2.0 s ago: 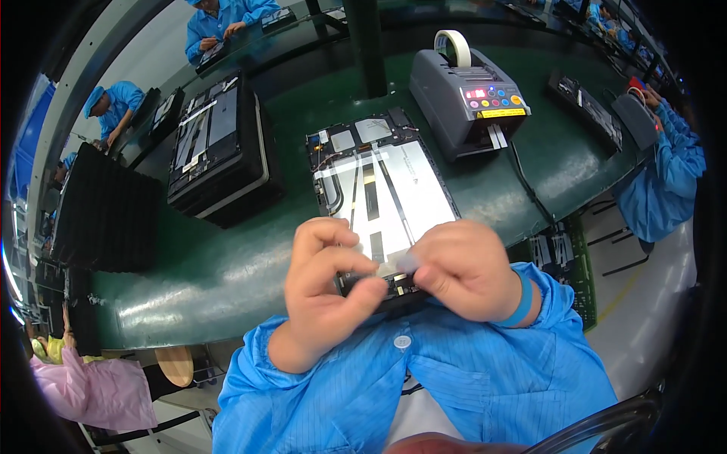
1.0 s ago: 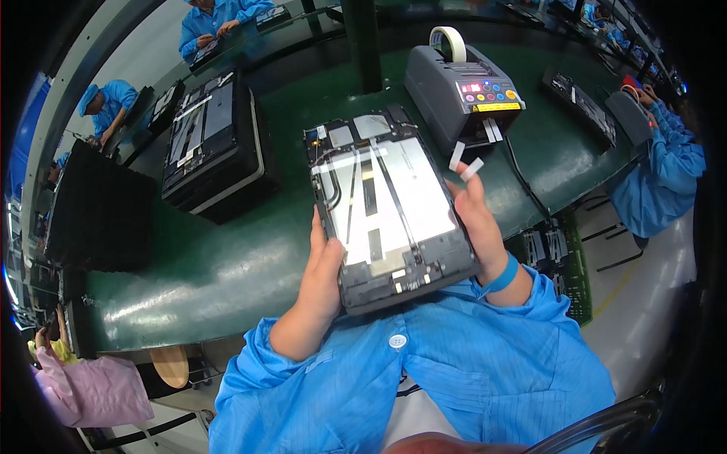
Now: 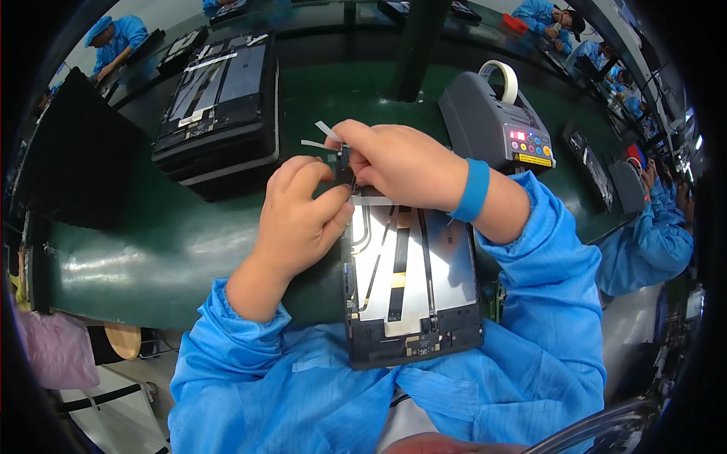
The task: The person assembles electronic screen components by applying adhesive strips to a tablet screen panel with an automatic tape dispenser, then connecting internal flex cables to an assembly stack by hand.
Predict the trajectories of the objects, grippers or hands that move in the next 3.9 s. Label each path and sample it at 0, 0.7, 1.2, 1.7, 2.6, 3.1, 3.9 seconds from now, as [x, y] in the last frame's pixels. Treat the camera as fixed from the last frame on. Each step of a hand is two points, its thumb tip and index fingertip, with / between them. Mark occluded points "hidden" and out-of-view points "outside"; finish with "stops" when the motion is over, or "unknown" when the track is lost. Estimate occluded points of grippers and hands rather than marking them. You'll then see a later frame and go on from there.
adhesive tape strip: [314, 144] [345, 134] [361, 178] [357, 181] [366, 167] stops
adhesive tape strip: [327, 131] [351, 114] [349, 158] [361, 139] [368, 142] [376, 131] [367, 129]
left hand: [347, 208]/[343, 193] [347, 212]/[344, 183] [349, 208]/[350, 183] [358, 214]/[352, 183] stops
right hand: [363, 169]/[337, 142] [364, 167]/[357, 134] [367, 165]/[365, 159] [363, 167]/[366, 157] [371, 162]/[382, 160] [385, 175]/[370, 155] [377, 172]/[370, 154]

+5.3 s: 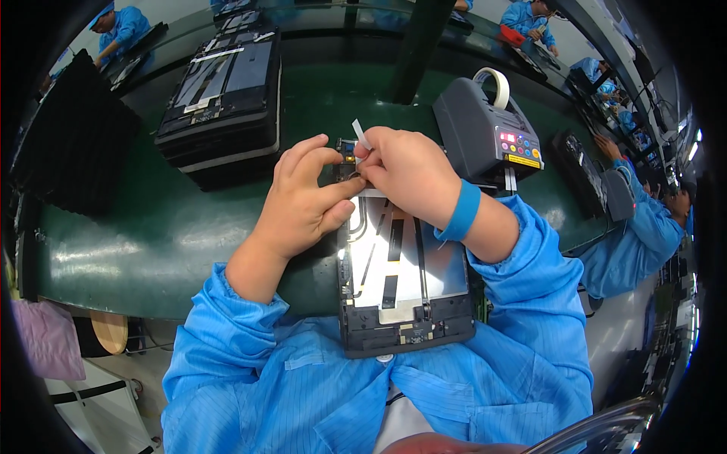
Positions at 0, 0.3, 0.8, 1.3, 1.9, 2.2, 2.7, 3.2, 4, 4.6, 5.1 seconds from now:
tablet screen panel: [403, 246] [402, 247] [408, 241] [408, 241] [388, 247] [375, 247] [373, 247] [383, 248] [381, 248] [388, 248] [390, 237]
adhesive tape strip: hidden [357, 154] [361, 159] [361, 159] hidden hidden hidden hidden hidden hidden [348, 136]
adhesive tape strip: [361, 134] [373, 140] hidden hidden [466, 200] [447, 200] [423, 120] [414, 159] [408, 178] [411, 176] [443, 157]
left hand: [351, 206]/[356, 184] [343, 201]/[352, 178] [365, 257]/[360, 192] [412, 296]/[414, 281] [433, 193]/[446, 171] [403, 199]/[413, 178] [395, 200]/[409, 178] [393, 192]/[400, 173] [403, 175]/[394, 170] [386, 177]/[403, 142] [360, 340]/[311, 198]
right hand: [366, 167]/[365, 157] [382, 175]/[370, 164] [414, 240]/[413, 235] [442, 284]/[447, 269] [446, 251]/[454, 210] [429, 259]/[442, 210] [410, 167]/[419, 134] [432, 155]/[433, 154] [415, 172]/[420, 177] [435, 182]/[436, 183] [468, 305]/[454, 221]

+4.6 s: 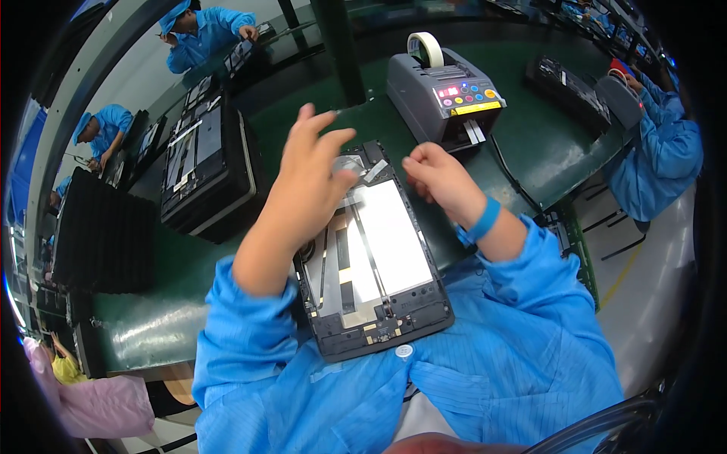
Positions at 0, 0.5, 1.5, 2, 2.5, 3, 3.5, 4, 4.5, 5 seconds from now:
tablet screen panel: [366, 245] [343, 238] [185, 144] stops
adhesive tape strip: [375, 170] [364, 148] hidden hidden hidden hidden hidden hidden hidden hidden
adhesive tape strip: hidden hidden hidden [469, 132] [470, 127] [365, 273] [335, 207] [280, 171] [285, 177] [293, 174]
adhesive tape strip: hidden hidden hidden [477, 131] [477, 126] [369, 268] [351, 192] [283, 158] [285, 164] [310, 171]
left hand: [341, 183]/[341, 146] [281, 333]/[272, 229] [125, 172]/[158, 155] [241, 268]/[236, 232] [310, 254]/[295, 224] [357, 286]/[354, 281] [301, 243]/[296, 225] [306, 227]/[303, 215] [308, 229]/[301, 211] [308, 226]/[310, 203]
right hand: [399, 166]/[403, 166] [429, 282]/[415, 199] [197, 138]/[234, 106] [496, 121]/[494, 117] [472, 131]/[468, 144] [373, 289]/[373, 281] [349, 221]/[351, 207] [308, 182]/[292, 166] [310, 185]/[296, 171] [316, 183]/[305, 170]

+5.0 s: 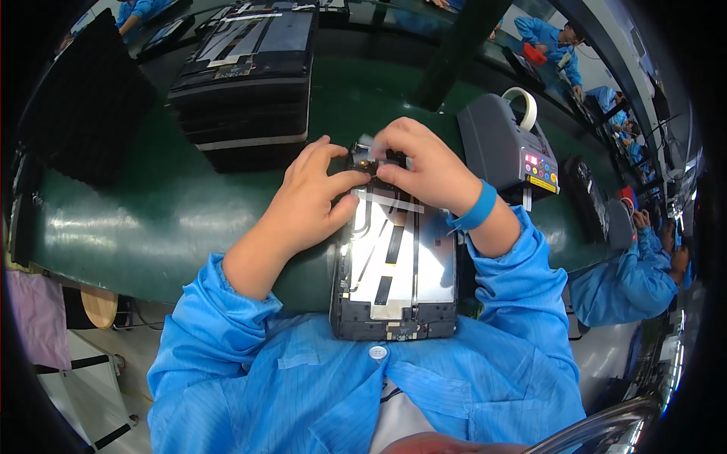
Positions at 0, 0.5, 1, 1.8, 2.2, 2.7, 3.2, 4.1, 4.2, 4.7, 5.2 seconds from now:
tablet screen panel: [400, 246] [400, 246] [400, 246] [400, 246] [400, 246] [400, 246] [400, 246] [390, 245] [390, 246] [372, 249] [366, 250]
adhesive tape strip: [365, 143] [357, 180] [357, 178] [372, 161] [373, 163] [373, 158] [373, 158] [358, 150] [358, 150] hidden hidden
adhesive tape strip: [378, 149] [374, 149] [370, 149] [379, 146] [383, 123] [378, 172] [407, 187] [457, 214] [455, 215] [440, 181] [412, 140]
right hand: [382, 164]/[379, 147] [371, 185]/[369, 180] [365, 172]/[371, 168] [375, 162]/[387, 166] [388, 160]/[383, 143] [396, 198]/[374, 169] [417, 260]/[416, 255] [427, 259]/[448, 223] [426, 261]/[447, 224] [428, 221]/[437, 193] [403, 187]/[406, 153]

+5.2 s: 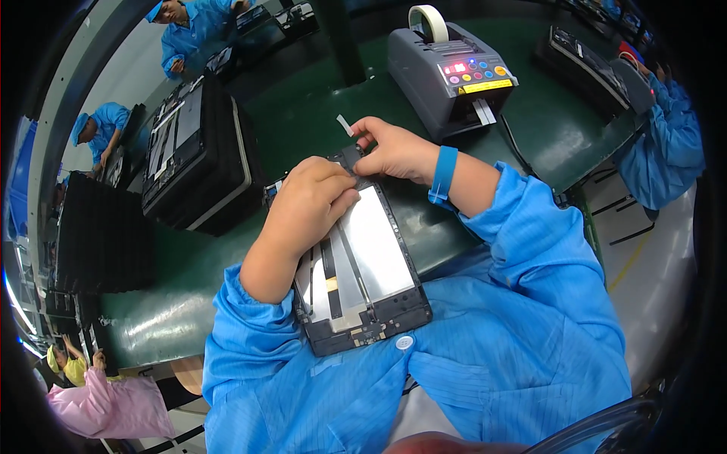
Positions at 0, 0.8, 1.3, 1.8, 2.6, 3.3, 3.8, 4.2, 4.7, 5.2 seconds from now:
tablet screen panel: [349, 246] [349, 247] [350, 247] [350, 246] [344, 246] [148, 137] [163, 126] [151, 134] stops
adhesive tape strip: [344, 125] [351, 121] [348, 175] [352, 177] [357, 173] [178, 41] [190, 69] hidden hidden hidden
adhesive tape strip: hidden hidden hidden hidden hidden hidden hidden hidden [479, 111] [442, 158]
adhesive tape strip: hidden hidden hidden hidden hidden hidden hidden hidden [488, 110] [451, 149]
left hand: [353, 197]/[354, 183] [359, 220]/[350, 173] [353, 221]/[346, 173] [350, 217]/[347, 172] [332, 286]/[293, 217] [76, 188]/[120, 135] [108, 152]/[145, 127] [105, 205]/[114, 177] [292, 254]/[288, 220] [326, 271]/[311, 233]
right hand: [354, 173]/[350, 138] [354, 172]/[353, 135] [359, 169]/[365, 167] [358, 172]/[370, 169] [388, 200]/[392, 184] [172, 112]/[191, 89] [175, 114]/[193, 97] [220, 119]/[244, 74] [501, 110]/[494, 120] [448, 170]/[445, 176]

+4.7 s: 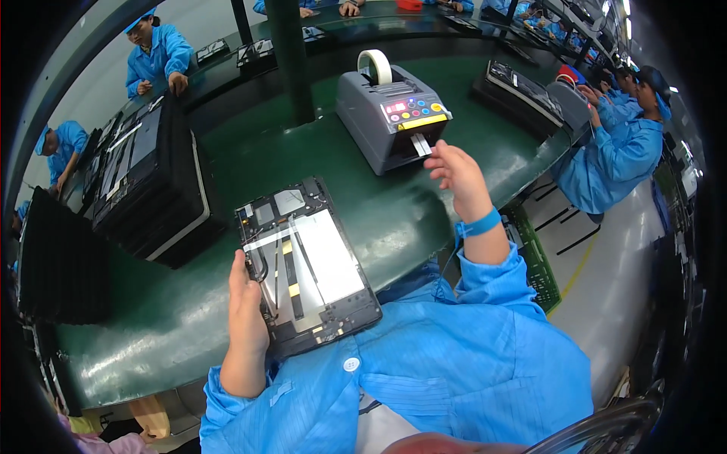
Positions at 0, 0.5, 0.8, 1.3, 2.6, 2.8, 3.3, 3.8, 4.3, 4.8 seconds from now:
tablet screen panel: [304, 263] [314, 257] [314, 257] [314, 257] [327, 263] stops
adhesive tape strip: [417, 145] [384, 187] [332, 297] [309, 248] [253, 205] [256, 215] [255, 205] [248, 210] [241, 212] [246, 203]
adhesive tape strip: [425, 144] [392, 179] [373, 205] [335, 256] [264, 202] [268, 202] [267, 201] [260, 199] [249, 197] [251, 188]
left hand: [250, 284]/[244, 253] [286, 293]/[271, 258] [332, 306]/[325, 302] [292, 287]/[289, 277] [264, 231]/[262, 232] [263, 228]/[262, 228] [265, 228]/[264, 228] [255, 244]/[258, 234] stops
right hand: [436, 143]/[430, 152] [390, 197]/[387, 203] [341, 306]/[340, 302] [314, 268]/[317, 263] [278, 231]/[267, 216] [280, 231]/[269, 216] [281, 229]/[269, 213] [276, 222]/[264, 210] [268, 217]/[251, 207] [273, 215]/[259, 202]

